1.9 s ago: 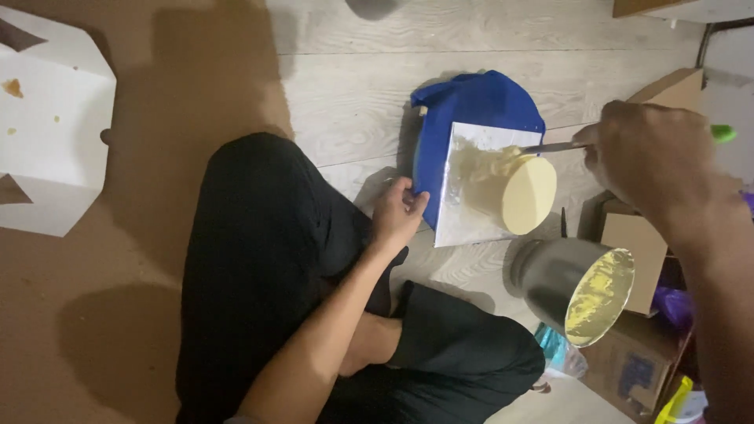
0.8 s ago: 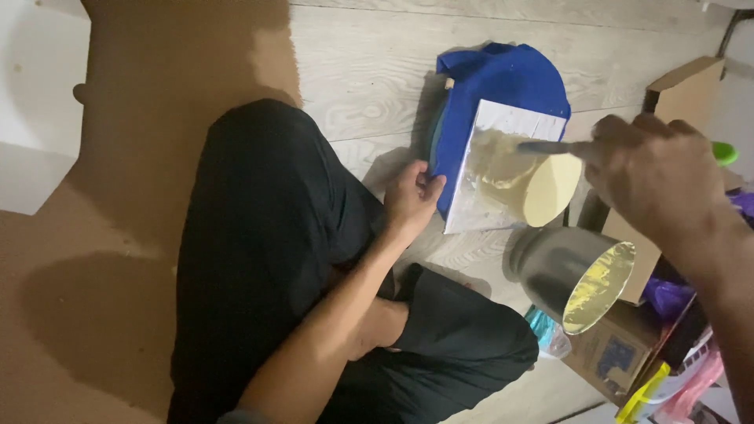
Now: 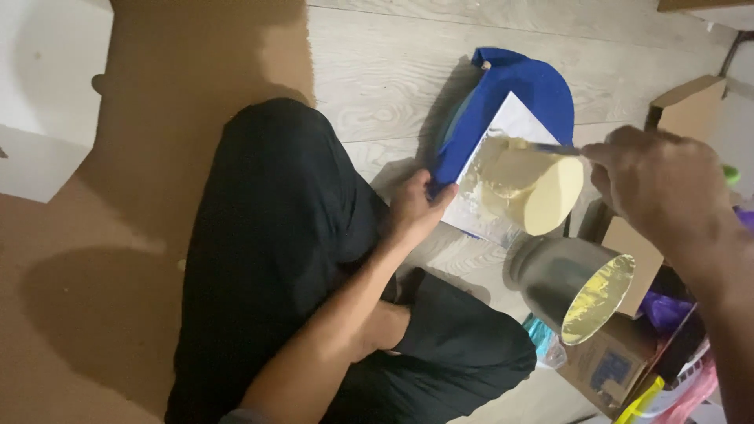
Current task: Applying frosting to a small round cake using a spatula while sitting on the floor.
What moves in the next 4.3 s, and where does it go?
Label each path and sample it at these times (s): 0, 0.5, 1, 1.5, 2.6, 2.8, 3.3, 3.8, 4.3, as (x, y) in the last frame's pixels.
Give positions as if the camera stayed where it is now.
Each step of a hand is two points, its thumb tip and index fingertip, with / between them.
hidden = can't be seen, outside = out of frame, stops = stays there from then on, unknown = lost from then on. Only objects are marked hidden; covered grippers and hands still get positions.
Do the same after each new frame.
green-handled metal spatula: (589, 154) (580, 172) (567, 186) (568, 168) (583, 161) (599, 169) (581, 150) (582, 150) (597, 136)
yellow frosted cake on a square foil board: (528, 185) (524, 187) (522, 182) (522, 184) (525, 181) (526, 181) (527, 178) (534, 175) (538, 172)
left hand: (451, 189)/(434, 183) (451, 183)/(434, 169) (454, 182)/(431, 166) (457, 185)/(442, 183) (451, 182)/(436, 167) (453, 181)/(437, 166) (454, 176)/(436, 168) (461, 190)/(453, 181) (461, 205)/(446, 183)
right hand: (613, 157)/(596, 144) (597, 157)/(600, 169) (573, 182)/(586, 166) (587, 169)/(587, 157) (615, 179)/(585, 158) (650, 193)/(614, 173) (607, 152)/(596, 152) (605, 140)/(617, 153) (633, 138)/(620, 127)

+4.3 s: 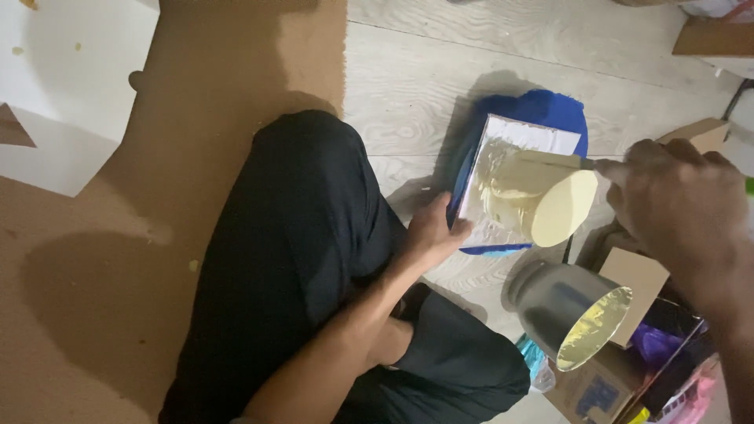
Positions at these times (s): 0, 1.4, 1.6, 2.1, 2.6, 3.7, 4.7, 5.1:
green-handled metal spatula: (601, 166) (593, 165) (579, 184) (597, 168) (584, 177) (590, 182) (605, 187) (639, 159)
yellow frosted cake on a square foil board: (541, 196) (546, 183) (551, 176) (554, 177) (553, 173) (555, 178) (560, 180) (567, 185)
left hand: (466, 221)/(450, 199) (471, 215)/(459, 210) (467, 197)/(452, 176) (469, 212)/(459, 200) (465, 215)/(457, 208) (466, 207)/(457, 185) (466, 201)/(450, 170) (469, 227)/(448, 215)
right hand: (634, 170)/(623, 159) (620, 165)/(618, 160) (611, 187)/(598, 185) (627, 172)/(618, 163) (620, 173)/(608, 168) (621, 181)/(618, 180) (628, 188)/(629, 184) (670, 179)/(656, 157)

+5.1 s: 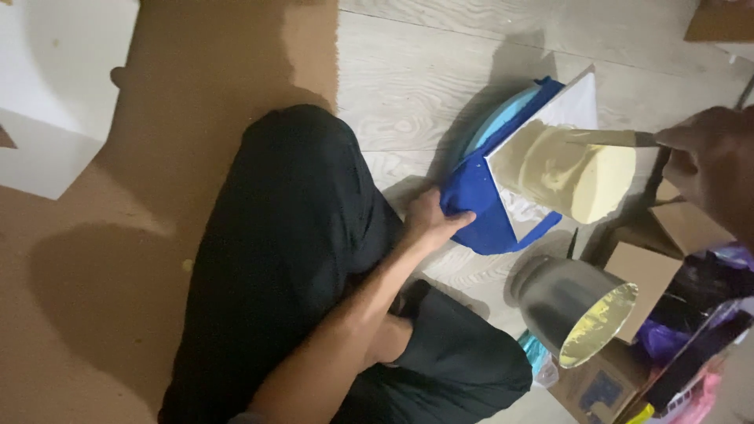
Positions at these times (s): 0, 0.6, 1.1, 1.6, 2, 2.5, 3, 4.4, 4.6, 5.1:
green-handled metal spatula: (646, 139) (625, 144) (624, 154) (594, 169) (597, 172) (679, 250) (556, 258) (673, 422) (700, 422) (682, 346)
yellow frosted cake on a square foil board: (570, 170) (566, 176) (568, 180) (562, 186) (578, 184) (589, 221) (576, 220) (634, 325) (634, 325) (596, 255)
turntable covered with blue cloth: (512, 168) (505, 169) (507, 170) (510, 162) (536, 157) (550, 205) (549, 221) (589, 325) (589, 325) (555, 250)
left hand: (470, 218)/(448, 206) (464, 213)/(443, 205) (463, 222)/(443, 217) (468, 209)/(472, 178) (483, 219)/(483, 179) (470, 240)/(480, 201) (483, 228)/(491, 206) outside outside (480, 263)/(487, 247)
right hand: (679, 158)/(664, 136) (662, 152)/(644, 138) (656, 158)/(651, 152) (628, 171)/(628, 166) (625, 172)/(618, 170) (646, 265)/(650, 253) (514, 261)/(523, 256) outside/(627, 423) outside/(658, 416) (685, 384)/(683, 360)

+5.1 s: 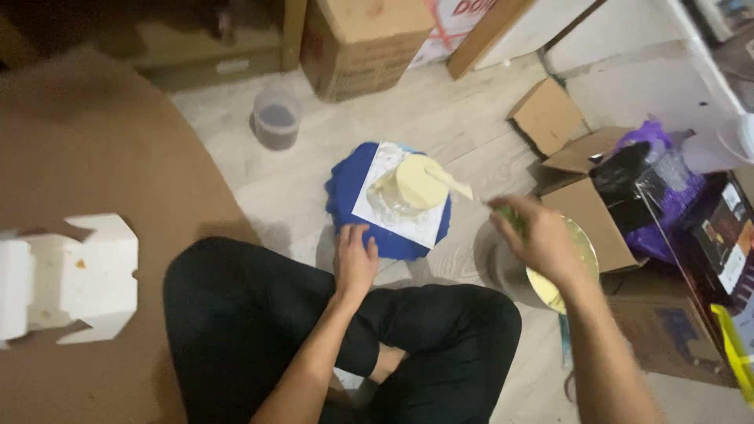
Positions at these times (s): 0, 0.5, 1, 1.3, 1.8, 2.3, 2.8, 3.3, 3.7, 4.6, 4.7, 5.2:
green-handled metal spatula: (477, 198) (413, 151) (401, 156) (406, 145) (396, 160) (397, 165) (393, 167) (396, 159) (398, 158) (396, 175) (403, 180) (406, 162)
yellow frosted cake on a square foil board: (412, 188) (398, 183) (392, 177) (394, 177) (393, 180) (394, 185) (393, 187) (394, 184) (389, 185) (388, 184) (388, 187) (406, 183)
turntable covered with blue cloth: (388, 201) (367, 194) (361, 187) (363, 187) (362, 184) (366, 181) (366, 181) (366, 179) (361, 179) (364, 177) (366, 179) (379, 178)
left hand: (373, 242)/(370, 230) (376, 246)/(370, 225) (374, 240)/(363, 218) (374, 242)/(363, 218) (371, 231)/(361, 213) (373, 230)/(361, 217) (372, 228)/(360, 213) (374, 225)/(360, 211) (366, 226)/(354, 211) (371, 226)/(345, 200) (374, 225)/(343, 199) (377, 229)/(373, 232)
right hand: (496, 216)/(490, 205) (421, 144)/(418, 144) (405, 146)/(401, 149) (409, 141)/(406, 137) (399, 156)/(396, 158) (398, 159)/(397, 161) (392, 161)/(392, 163) (396, 151)/(399, 146) (404, 146)/(405, 147) (396, 164)/(411, 161) (411, 156)/(416, 156) (413, 150)/(425, 149)

